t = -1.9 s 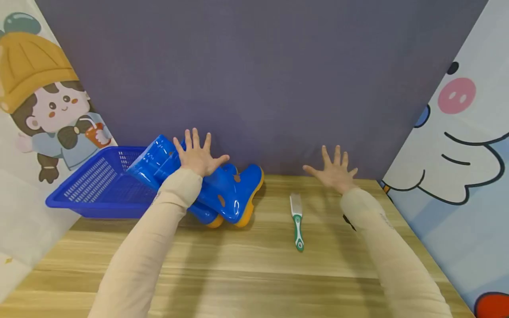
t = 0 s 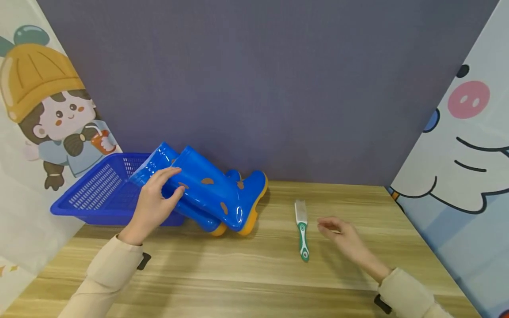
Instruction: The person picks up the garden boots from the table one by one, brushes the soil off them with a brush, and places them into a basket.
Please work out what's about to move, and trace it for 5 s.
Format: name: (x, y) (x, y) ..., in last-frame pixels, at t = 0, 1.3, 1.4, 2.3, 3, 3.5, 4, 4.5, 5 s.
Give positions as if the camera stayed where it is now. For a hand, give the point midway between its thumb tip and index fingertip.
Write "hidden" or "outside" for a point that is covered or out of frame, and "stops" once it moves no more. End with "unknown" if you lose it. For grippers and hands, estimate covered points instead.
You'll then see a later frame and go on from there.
blue rubber boot with yellow sole: (221, 193) (218, 192) (220, 192) (236, 188) (238, 188) (226, 190) (229, 189) stops
left hand: (182, 180) (173, 177) (174, 176) (213, 160) (201, 162) (182, 172) (188, 171) (192, 171) (192, 172)
right hand: (322, 224) (314, 223) (313, 223) (315, 219) (321, 219) (322, 227) (304, 240) (308, 235) (311, 231)

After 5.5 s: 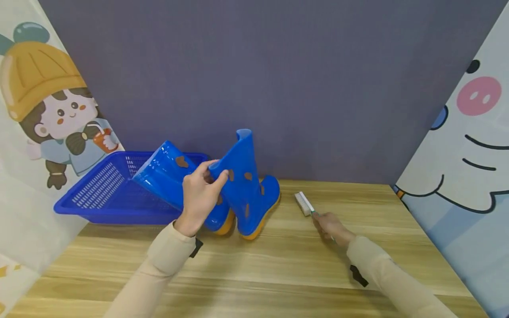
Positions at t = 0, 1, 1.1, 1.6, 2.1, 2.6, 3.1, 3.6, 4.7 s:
blue rubber boot with yellow sole: (246, 188) (265, 205) (259, 209) (247, 206) (234, 211) (232, 204) (211, 209) (211, 210) (211, 204)
white brush with green handle: (313, 213) (331, 198) (325, 204) (313, 213) (302, 216) (295, 216) (277, 214) (264, 207) (197, 206)
left hand: (226, 167) (234, 176) (222, 181) (204, 181) (190, 192) (185, 179) (159, 189) stops
right hand: (320, 223) (338, 203) (331, 210) (319, 221) (309, 222) (302, 224) (286, 222) (271, 216) (206, 213)

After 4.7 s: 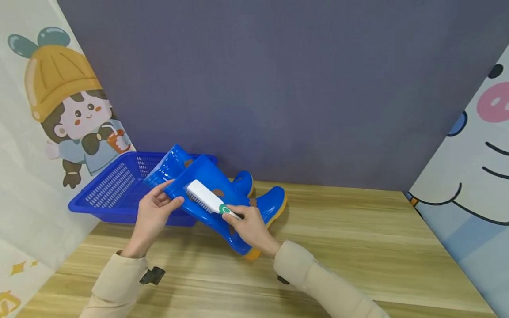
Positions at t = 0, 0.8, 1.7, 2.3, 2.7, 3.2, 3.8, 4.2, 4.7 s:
white brush with green handle: (217, 205) (226, 202) (233, 204) (219, 191) (217, 197) (228, 205) (221, 202) (230, 203) (225, 198)
right hand: (224, 212) (233, 211) (240, 211) (227, 197) (225, 203) (235, 213) (229, 208) (238, 210) (233, 205)

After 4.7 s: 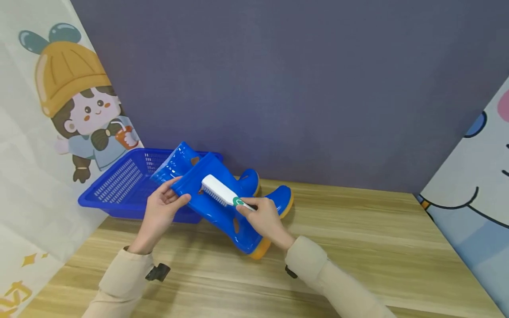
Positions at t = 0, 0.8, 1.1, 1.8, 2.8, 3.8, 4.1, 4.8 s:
white brush with green handle: (231, 197) (231, 204) (238, 205) (235, 206) (230, 196) (247, 210) (249, 204) (233, 192)
right hand: (238, 204) (239, 212) (246, 212) (244, 213) (239, 204) (258, 216) (259, 211) (241, 198)

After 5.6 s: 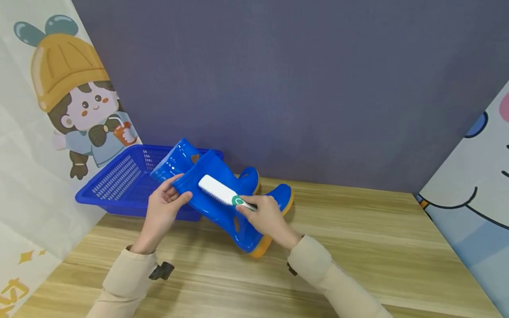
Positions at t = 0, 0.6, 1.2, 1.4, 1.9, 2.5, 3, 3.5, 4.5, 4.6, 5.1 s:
white brush with green handle: (229, 196) (241, 188) (263, 203) (260, 199) (264, 218) (240, 195) (250, 202) (251, 191) (261, 197) (261, 198) (240, 188)
right hand: (239, 203) (249, 196) (271, 210) (268, 208) (273, 224) (248, 203) (257, 210) (257, 199) (268, 205) (268, 206) (246, 196)

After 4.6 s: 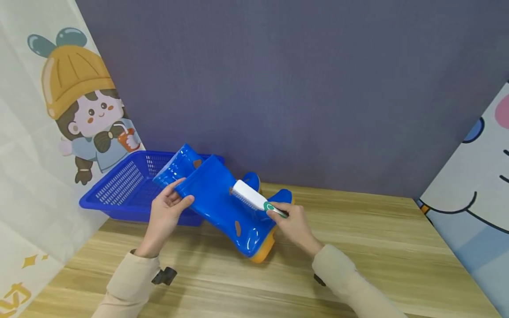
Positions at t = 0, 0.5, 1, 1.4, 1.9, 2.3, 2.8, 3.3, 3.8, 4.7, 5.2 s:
white brush with green handle: (262, 201) (241, 192) (246, 205) (254, 197) (265, 211) (268, 206) (263, 203) (260, 207) (277, 204) (250, 216) (251, 224)
right hand: (268, 210) (246, 200) (254, 212) (260, 206) (273, 219) (274, 215) (269, 211) (268, 216) (285, 212) (256, 224) (258, 233)

